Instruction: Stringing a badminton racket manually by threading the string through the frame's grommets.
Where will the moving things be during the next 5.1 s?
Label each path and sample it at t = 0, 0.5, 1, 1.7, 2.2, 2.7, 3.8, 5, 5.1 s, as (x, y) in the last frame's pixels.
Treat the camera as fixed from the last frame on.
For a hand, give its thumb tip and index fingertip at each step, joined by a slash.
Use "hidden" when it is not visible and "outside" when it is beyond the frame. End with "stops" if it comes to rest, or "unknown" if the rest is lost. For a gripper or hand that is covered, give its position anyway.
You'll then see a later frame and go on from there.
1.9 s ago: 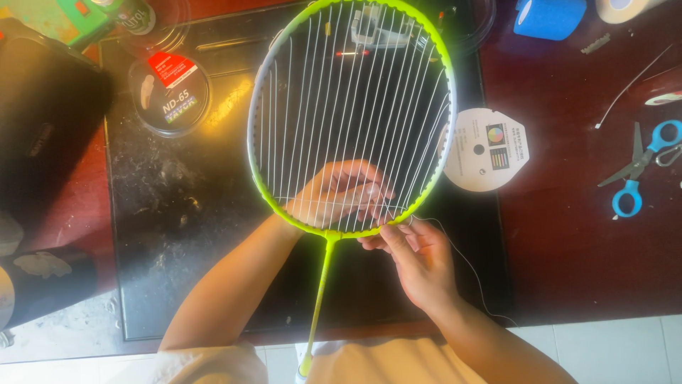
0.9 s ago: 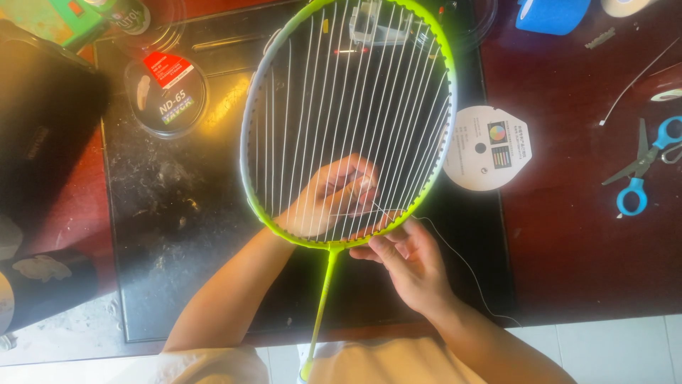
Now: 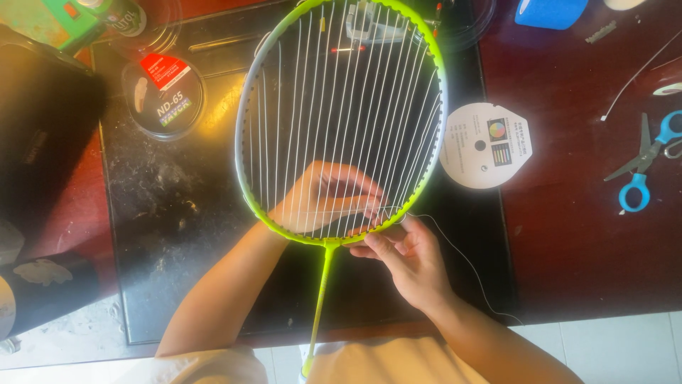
neon green and white badminton racket: (340, 139) (339, 138) (336, 138) (333, 132) (323, 138) (332, 129) (338, 129) (319, 123) (320, 124)
white racket string: (439, 229) (439, 227) (438, 227) (444, 223) (400, 218) (414, 210) (409, 210) (401, 204) (406, 202)
left hand: (371, 204)/(379, 196) (361, 198)/(372, 193) (341, 188)/(352, 187) (349, 209)/(361, 213) (341, 228)/(346, 235) (341, 208)/(352, 218) (332, 204)/(342, 218) (322, 206)/(327, 215) (321, 204)/(326, 215)
right hand: (373, 238)/(368, 223) (373, 238)/(368, 219) (371, 237)/(369, 215) (371, 233)/(370, 222) (422, 224)/(431, 198) (419, 217)/(419, 207) (427, 219)/(410, 201) (424, 212)/(408, 206) (423, 208)/(408, 207)

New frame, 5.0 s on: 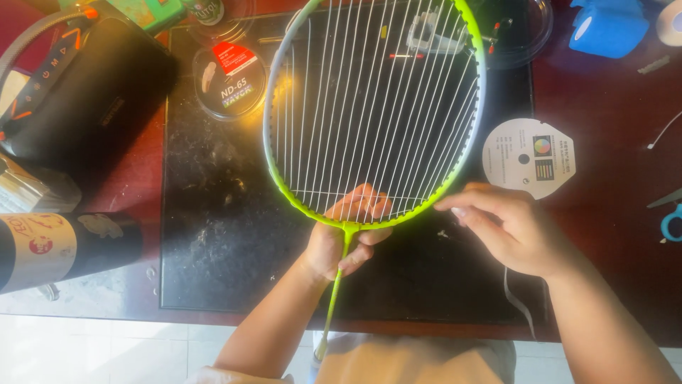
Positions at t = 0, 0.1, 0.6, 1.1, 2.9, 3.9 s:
neon green and white badminton racket: (371, 119) (372, 120) (376, 116) (365, 119) (382, 117) (443, 187)
white racket string: (437, 205) (441, 204) (436, 193) (430, 200) (547, 231) (470, 357)
left hand: (363, 196)/(366, 205) (362, 194)/(366, 205) (360, 190)/(371, 202) (355, 192)/(360, 200) (343, 207)/(342, 227) (376, 221)/(371, 209)
right hand: (458, 214)/(443, 207) (458, 210)/(442, 208) (440, 201)/(434, 193) (441, 203)/(437, 194) outside (504, 321)/(495, 292)

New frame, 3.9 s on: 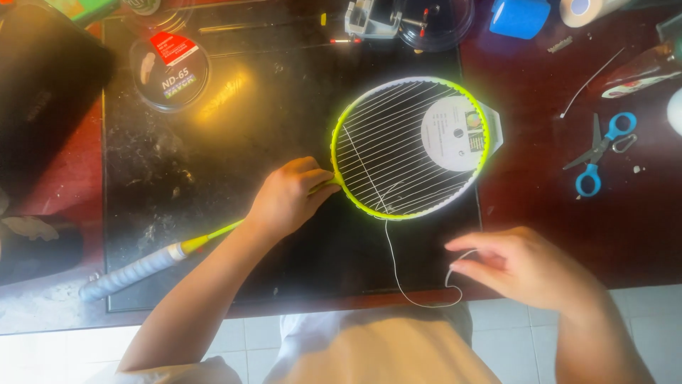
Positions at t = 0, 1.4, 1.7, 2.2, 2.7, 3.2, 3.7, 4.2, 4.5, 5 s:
neon green and white badminton racket: (394, 155) (433, 113) (430, 114) (437, 116) (436, 117) (439, 115) (427, 107) (421, 111) (418, 111) (416, 118)
white racket string: (426, 305) (421, 260) (418, 255) (399, 244) (399, 248) (367, 241) (376, 239) (395, 206) (425, 217) (417, 197)
left hand: (336, 191)/(331, 180) (333, 169)/(327, 154) (333, 168)/(326, 151) (340, 171)/(335, 153) (342, 173)/(337, 153) (344, 177)/(341, 156) (342, 176)/(336, 162) (344, 179)/(336, 167) (343, 181)/(336, 170) (345, 182)/(338, 172)
right hand: (452, 269)/(444, 246) (397, 214)/(400, 198) (398, 217)/(404, 194) (379, 208)/(382, 195) (378, 212)/(382, 195) (365, 201)/(369, 183) (386, 219)/(390, 197) (422, 187)/(427, 175) (411, 182)/(419, 176) (416, 184)/(424, 175)

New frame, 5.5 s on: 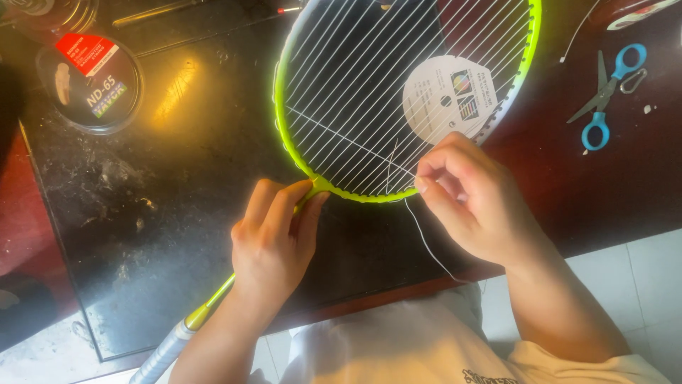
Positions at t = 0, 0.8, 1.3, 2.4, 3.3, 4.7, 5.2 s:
neon green and white badminton racket: (394, 102) (420, 114) (399, 108) (370, 111) (314, 62) (238, 89) (304, 93)
white racket string: (410, 181) (508, 129) (547, 92) (514, 108) (489, 172) (520, 111) (492, 133)
left hand: (319, 196)/(307, 189) (328, 197)/(317, 188) (324, 191)/(314, 185) (312, 194)/(303, 190) (311, 206)/(300, 193) (295, 232)/(303, 243) (313, 235)/(318, 245)
right hand: (421, 185)/(425, 181) (572, 136)/(595, 123) outside/(670, 98) (403, 178)/(397, 165) (399, 202)/(389, 155) outside/(672, 109) unknown

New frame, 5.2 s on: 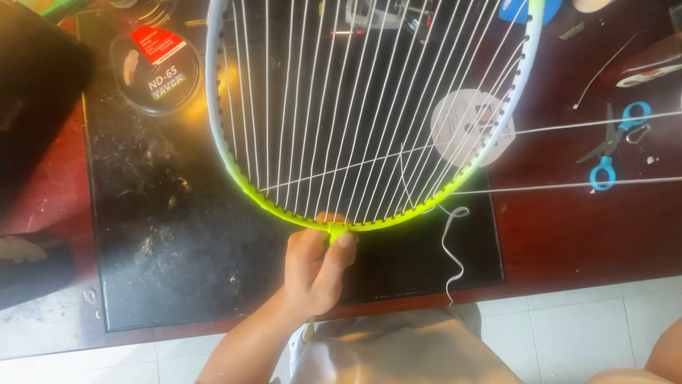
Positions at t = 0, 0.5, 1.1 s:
neon green and white badminton racket: (362, 107) (380, 116) (380, 129)
white racket string: (525, 173) (473, 202) (503, 205)
left hand: (346, 238)/(348, 249) (353, 240)/(362, 239) (352, 245)/(357, 237)

